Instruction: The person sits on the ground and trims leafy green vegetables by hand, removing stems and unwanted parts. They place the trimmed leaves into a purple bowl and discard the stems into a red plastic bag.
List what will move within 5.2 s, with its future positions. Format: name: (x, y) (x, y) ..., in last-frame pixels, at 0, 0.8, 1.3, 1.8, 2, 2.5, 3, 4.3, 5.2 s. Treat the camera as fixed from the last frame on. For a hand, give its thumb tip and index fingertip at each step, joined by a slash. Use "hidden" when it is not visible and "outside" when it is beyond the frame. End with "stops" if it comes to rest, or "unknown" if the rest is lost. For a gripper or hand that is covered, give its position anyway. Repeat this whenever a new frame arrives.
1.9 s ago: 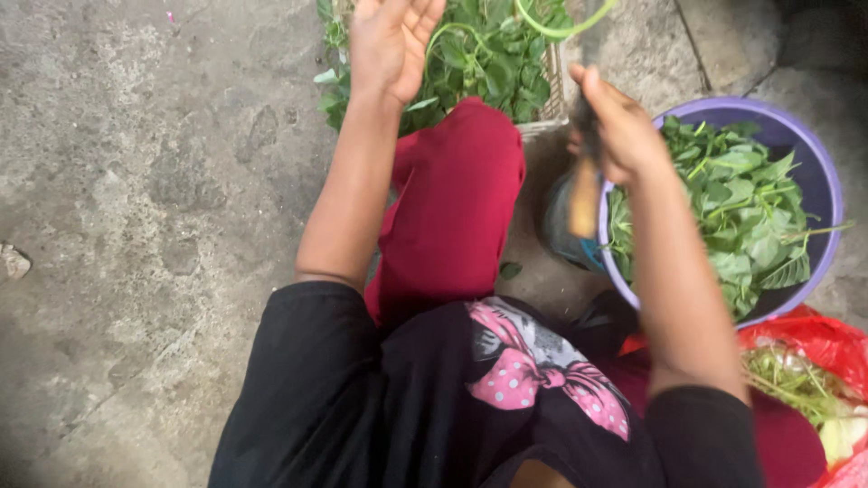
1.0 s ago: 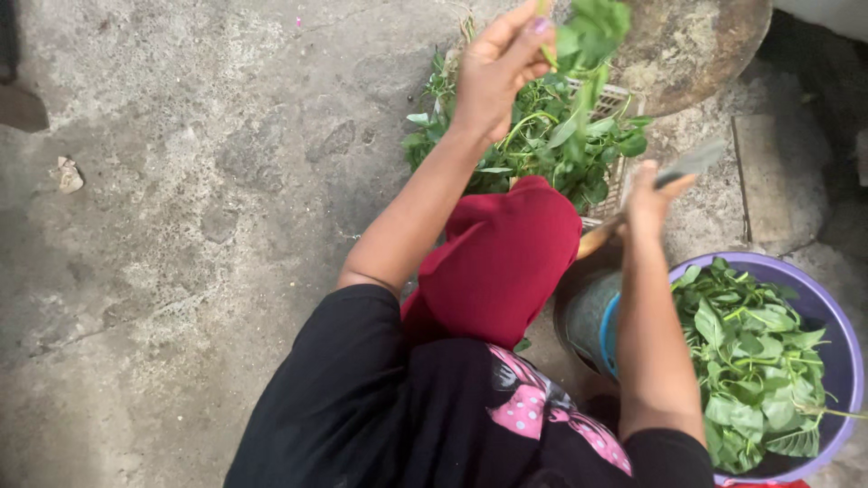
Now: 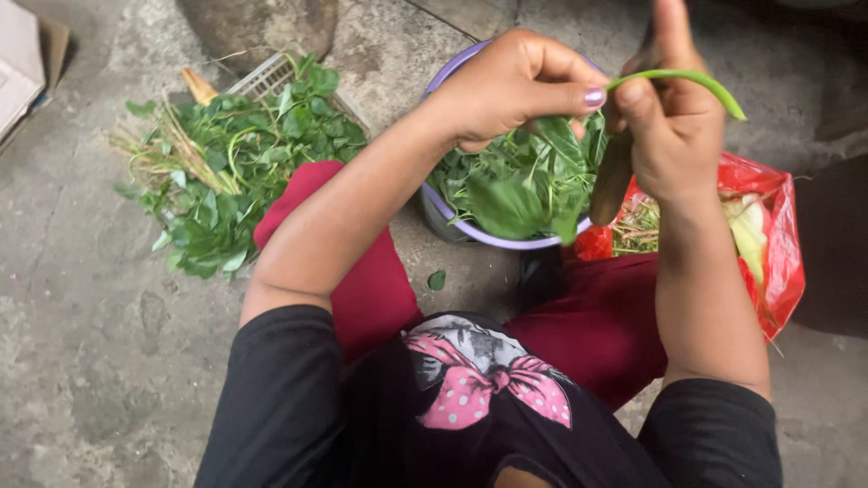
knife with wooden handle: (629, 115) (665, 53) (678, 94) (748, 188) (770, 217) (645, 149) (546, 103) (605, 92) (598, 82)
leafy sprig with thick green stem: (563, 136) (568, 120) (520, 104) (518, 118) (517, 124) (531, 136) (539, 142) (545, 101) (549, 107)
left hand: (593, 96)/(607, 95) (583, 90)/(595, 88) (538, 17)/(543, 22) unknown
right hand: (627, 85)/(668, 14) (613, 88)/(651, 34) (608, 162)/(629, 125) (754, 197)/(783, 158) (740, 239)/(781, 194) (627, 165)/(643, 131) (548, 170)/(550, 120) (589, 120)/(610, 75) (580, 105)/(564, 75)

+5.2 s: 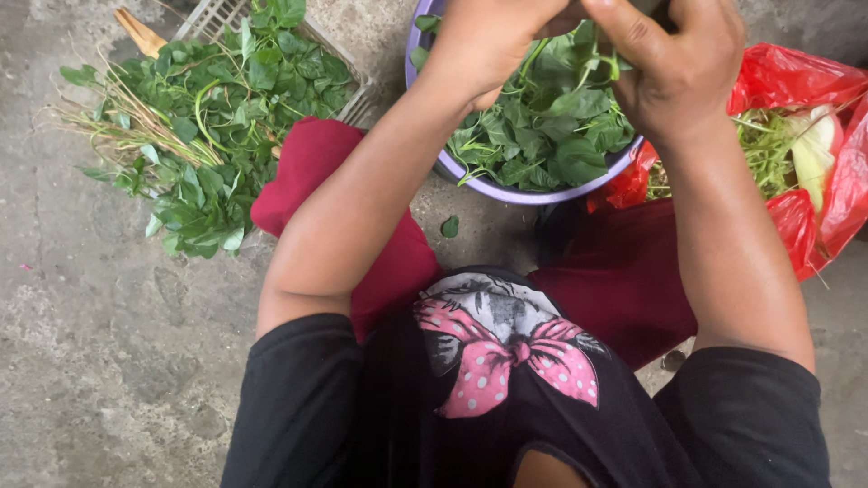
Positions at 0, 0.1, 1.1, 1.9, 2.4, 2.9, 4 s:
knife with wooden handle: (648, 11) (652, 8) (724, 88) outside (702, 106) (677, 102) (700, 31)
leafy sprig with thin green stem: hidden hidden hidden hidden hidden (570, 118) (585, 148)
left hand: outside/(563, 12) outside/(563, 10) (266, 119)/(263, 116) (285, 96)/(278, 87) (267, 43)/(268, 44) outside/(596, 16) (594, 65)/(596, 70)
right hand: (620, 42)/(600, 7) (630, 44)/(610, 11) outside (701, 8)/(687, 29) outside/(714, 14) (691, 14)/outside (657, 69)/outside

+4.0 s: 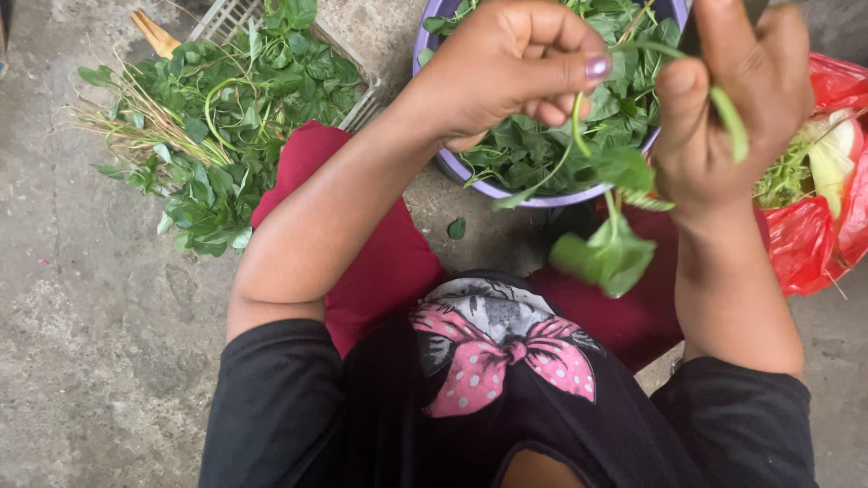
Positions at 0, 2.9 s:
knife with wooden handle: (712, 27) (595, 83)
right hand: (666, 67)/outside (557, 137)/(608, 54)

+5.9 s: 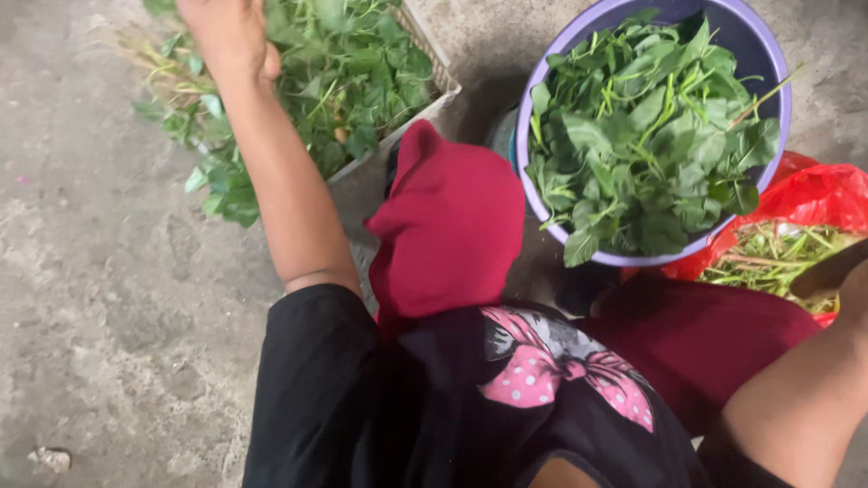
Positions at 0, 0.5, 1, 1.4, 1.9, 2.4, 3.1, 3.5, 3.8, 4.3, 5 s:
knife with wooden handle: (830, 271) (798, 371) (806, 341) (828, 203) (745, 188) (740, 224) (731, 238) (741, 235) (740, 248) (789, 236) (731, 304)
long branching leafy sprig: hidden hidden (746, 230) (783, 182) (732, 171) (715, 186) (720, 187) (703, 185) (709, 199) (693, 245) (676, 250)
right hand: (826, 232)/(849, 226) (798, 303)/(816, 299) outside/(866, 251) (814, 180)/outside (761, 152)/(798, 96) (774, 179)/(771, 117) (750, 188)/(763, 141) (723, 194)/(755, 153) (742, 202)/(745, 173) (764, 225)/(827, 195) (775, 290)/(794, 258)

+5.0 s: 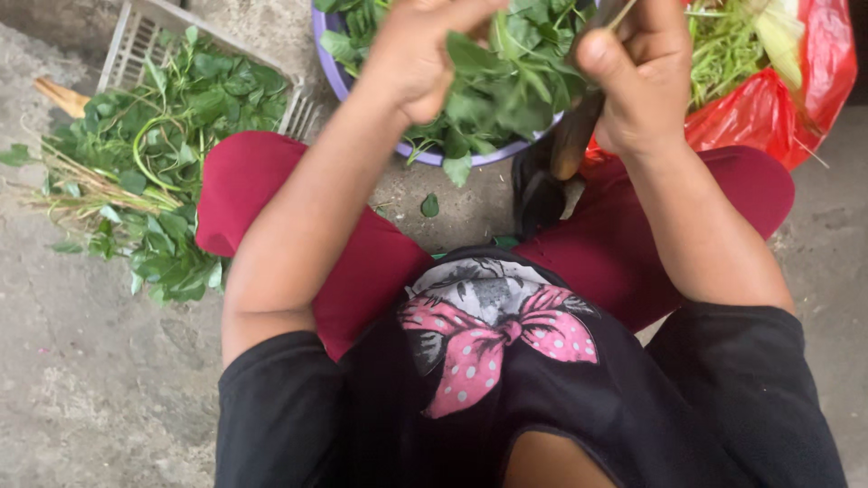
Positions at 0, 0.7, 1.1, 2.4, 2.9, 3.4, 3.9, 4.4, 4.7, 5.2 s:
knife with wooden handle: (591, 88) (585, 72) (518, 8) (548, 20) outside (566, 16) outside outside outside outside
long branching leafy sprig: (505, 68) (540, 40) (520, 38) (482, 56) (492, 90) (517, 75) (468, 24) (519, 86) (506, 45) outside
left hand: outside/(496, 7) (509, 5)/outside outside outside (486, 5)/(491, 17) outside outside outside outside outside
right hand: (610, 42)/(623, 0) (577, 11)/outside (498, 40)/outside outside outside (522, 61)/(544, 42) (736, 22)/outside (629, 21)/outside outside (465, 48)/outside

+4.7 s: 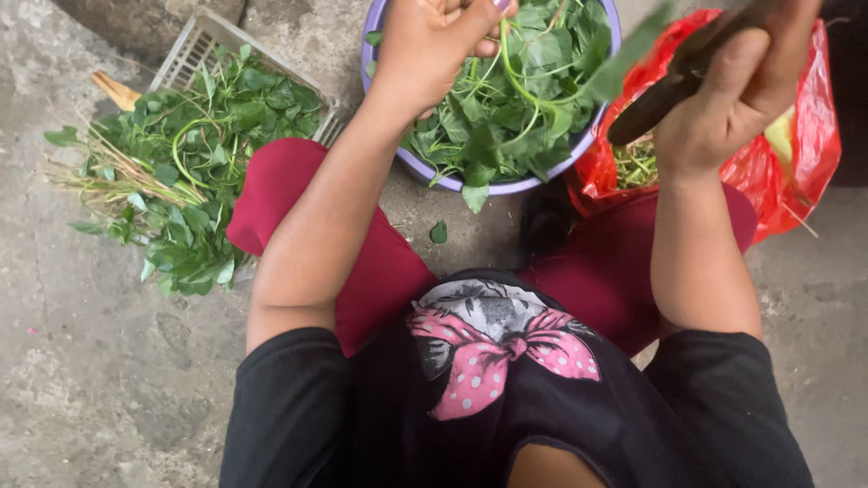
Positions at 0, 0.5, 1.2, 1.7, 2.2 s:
knife with wooden handle: (698, 61) outside outside outside outside
long branching leafy sprig: (532, 98) (473, 43) (477, 28) (507, 9) outside
right hand: (706, 50)/outside (497, 95)/(492, 23) (513, 54)/outside (522, 52)/outside (539, 46)/outside

